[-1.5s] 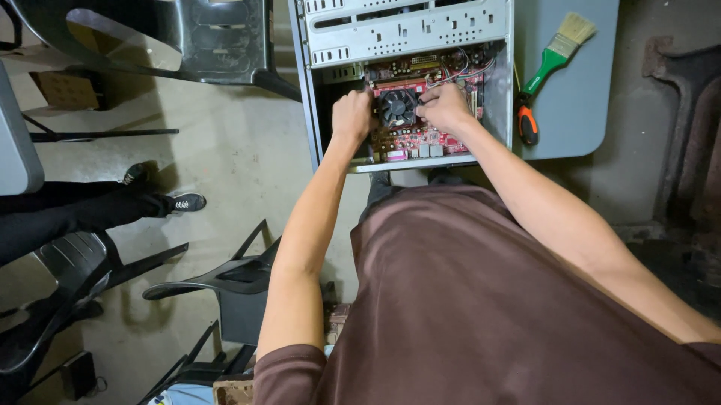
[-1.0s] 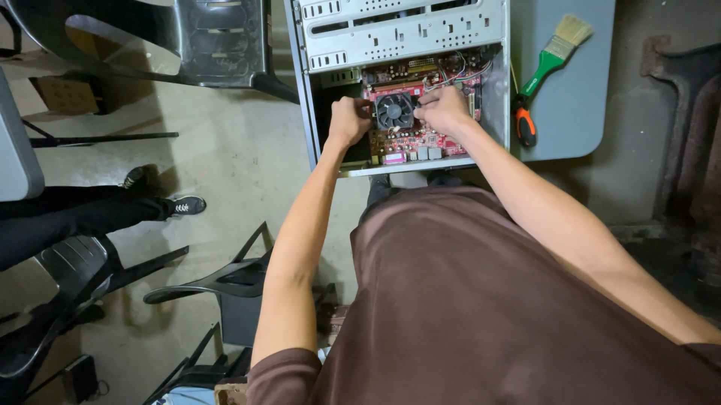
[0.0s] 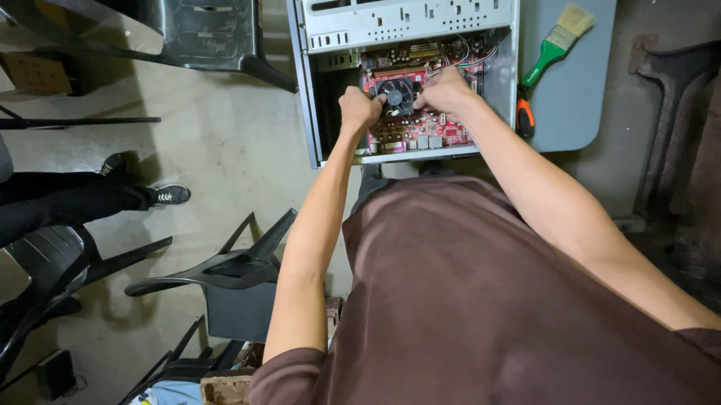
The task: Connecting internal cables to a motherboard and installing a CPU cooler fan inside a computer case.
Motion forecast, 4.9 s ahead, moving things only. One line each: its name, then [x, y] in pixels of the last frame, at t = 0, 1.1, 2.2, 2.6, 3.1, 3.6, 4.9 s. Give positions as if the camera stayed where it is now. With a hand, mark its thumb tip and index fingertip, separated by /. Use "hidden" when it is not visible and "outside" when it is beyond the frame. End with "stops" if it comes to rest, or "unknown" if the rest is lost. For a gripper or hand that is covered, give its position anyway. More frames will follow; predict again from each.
fan cable with white connector: [394, 113] [394, 113] [394, 113] [394, 113] [405, 111] [456, 51] [452, 82]
left hand: [386, 96]/[368, 107] [388, 100]/[375, 104] [388, 94]/[374, 103] [387, 93]/[373, 101] [405, 119]/[406, 115] [457, 56]/[456, 38] [447, 90]/[445, 88]
right hand: [413, 109]/[419, 94] [421, 103]/[419, 90] [415, 83]/[424, 94] [414, 78]/[423, 81] [508, 83]/[501, 78] [482, 68]/[484, 54] [466, 78]/[465, 66]

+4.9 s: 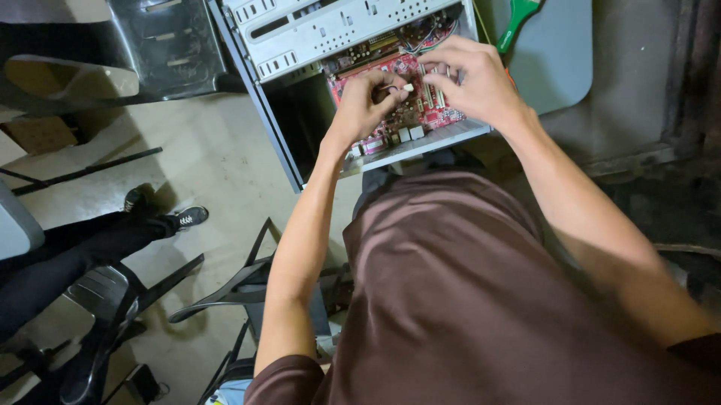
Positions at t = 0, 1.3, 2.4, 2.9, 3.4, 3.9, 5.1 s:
left hand: [406, 93]/[404, 90] [393, 109]/[398, 102] [383, 102]/[393, 103] [386, 104]/[394, 103] [387, 107]/[399, 105] [398, 89]/[402, 76] [433, 59]/[433, 56]
right hand: [422, 78]/[417, 67] [415, 113]/[418, 112] [401, 109]/[400, 101] [414, 103]/[407, 102] [420, 103]/[421, 108] [416, 125]/[417, 119] [434, 98]/[437, 49]

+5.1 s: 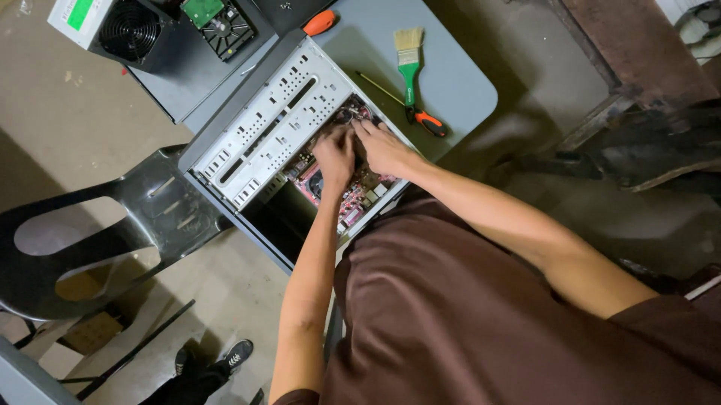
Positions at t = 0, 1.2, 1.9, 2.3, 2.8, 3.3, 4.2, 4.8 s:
bundle of thin multicolored wires: [358, 115] [364, 111] [358, 120] [346, 126] stops
left hand: [354, 131]/[354, 129] [302, 178]/[306, 181] [300, 166]/[280, 166] [302, 159]/[309, 152] [334, 133]/[331, 146] [321, 134]/[316, 134] [329, 135]/[327, 140] [336, 126]/[332, 134]
right hand: [371, 157]/[355, 124] [346, 124]/[356, 106] [345, 139]/[347, 133] [345, 129]/[343, 126] [343, 130]/[343, 117] [345, 118]/[354, 107] [347, 111]/[349, 116] [339, 117]/[348, 122]

